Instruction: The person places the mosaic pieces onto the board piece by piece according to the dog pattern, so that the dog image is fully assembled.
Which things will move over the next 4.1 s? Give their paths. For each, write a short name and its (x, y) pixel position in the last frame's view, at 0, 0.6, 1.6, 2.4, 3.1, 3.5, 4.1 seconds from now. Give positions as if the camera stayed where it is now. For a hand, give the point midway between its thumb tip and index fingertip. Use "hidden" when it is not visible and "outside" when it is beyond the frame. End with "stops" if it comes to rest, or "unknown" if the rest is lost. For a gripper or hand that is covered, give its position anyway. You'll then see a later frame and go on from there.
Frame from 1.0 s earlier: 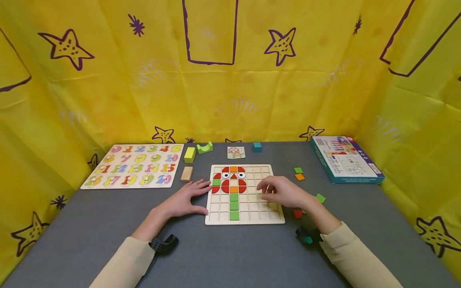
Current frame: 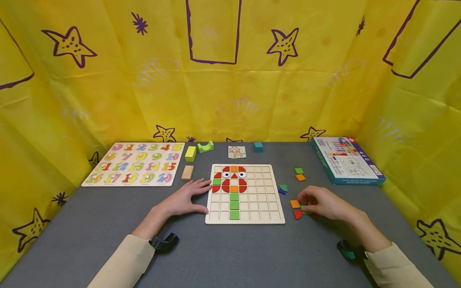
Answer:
orange square tile: (295, 204) (295, 203) (272, 200) (244, 196) stops
right hand: (299, 207) (293, 205) (267, 198) (241, 196) (246, 195) (271, 191) (296, 200)

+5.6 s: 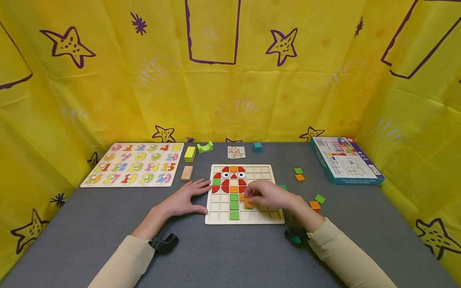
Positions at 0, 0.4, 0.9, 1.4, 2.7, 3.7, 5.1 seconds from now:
orange square tile: (315, 205) (315, 205) (315, 205) hidden (313, 205) (295, 198) (253, 206)
right hand: (245, 202) (239, 206) (238, 206) (259, 197) (310, 204) (292, 197) (249, 207)

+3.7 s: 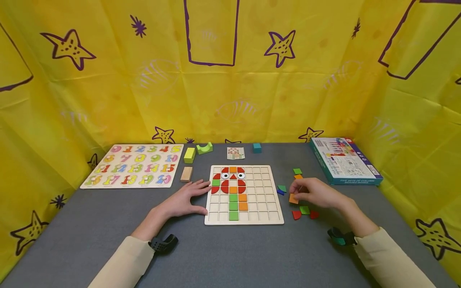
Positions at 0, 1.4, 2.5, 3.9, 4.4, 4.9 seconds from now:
orange square tile: (294, 198) (253, 206) stops
orange square tile: (298, 177) (298, 177) hidden (277, 185) (256, 195) (252, 198)
right hand: (291, 198) (248, 207) (286, 180) (275, 184) (252, 194) (248, 198)

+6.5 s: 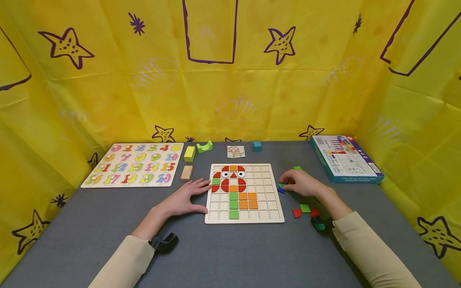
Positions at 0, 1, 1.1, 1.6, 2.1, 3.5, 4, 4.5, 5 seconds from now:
teal quarter-circle tile: (282, 186) (268, 190) (267, 192) (261, 195) stops
green square tile: (305, 208) (305, 208) (305, 208) (305, 208) (305, 208) (305, 208) (304, 207) (305, 209) (294, 203)
right hand: (280, 187) (266, 191) (263, 193) (257, 195) (258, 198) (294, 196) (298, 209) (299, 210) (290, 203)

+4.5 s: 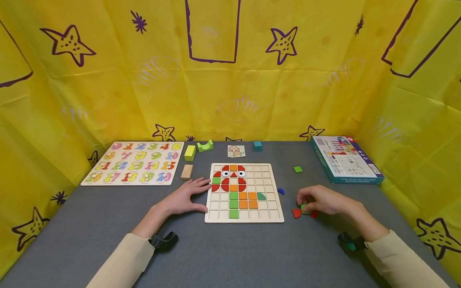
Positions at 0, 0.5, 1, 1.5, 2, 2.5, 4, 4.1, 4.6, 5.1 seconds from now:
green square tile: (305, 209) (294, 203) (268, 204) (263, 204) stops
green square tile: (321, 198) (321, 198) (321, 198) (321, 198) (321, 198) hidden (322, 199) (319, 200) (292, 198) (266, 209)
right hand: (299, 210) (290, 203) (264, 202) (259, 204) (259, 204) (276, 196) (318, 201) (316, 200) (289, 198) (264, 207)

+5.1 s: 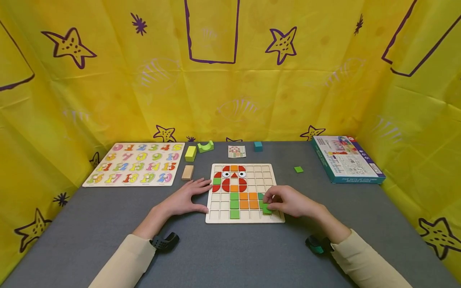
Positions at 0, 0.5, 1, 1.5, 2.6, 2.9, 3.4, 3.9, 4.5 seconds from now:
red quarter-circle tile: (298, 213) (298, 213) (298, 213) (298, 213) (296, 212) (294, 211) (291, 212) (279, 193) (257, 174)
right hand: (265, 207) (262, 213) (264, 210) (278, 196) (292, 214) (289, 214) (287, 216) (276, 194) (252, 173)

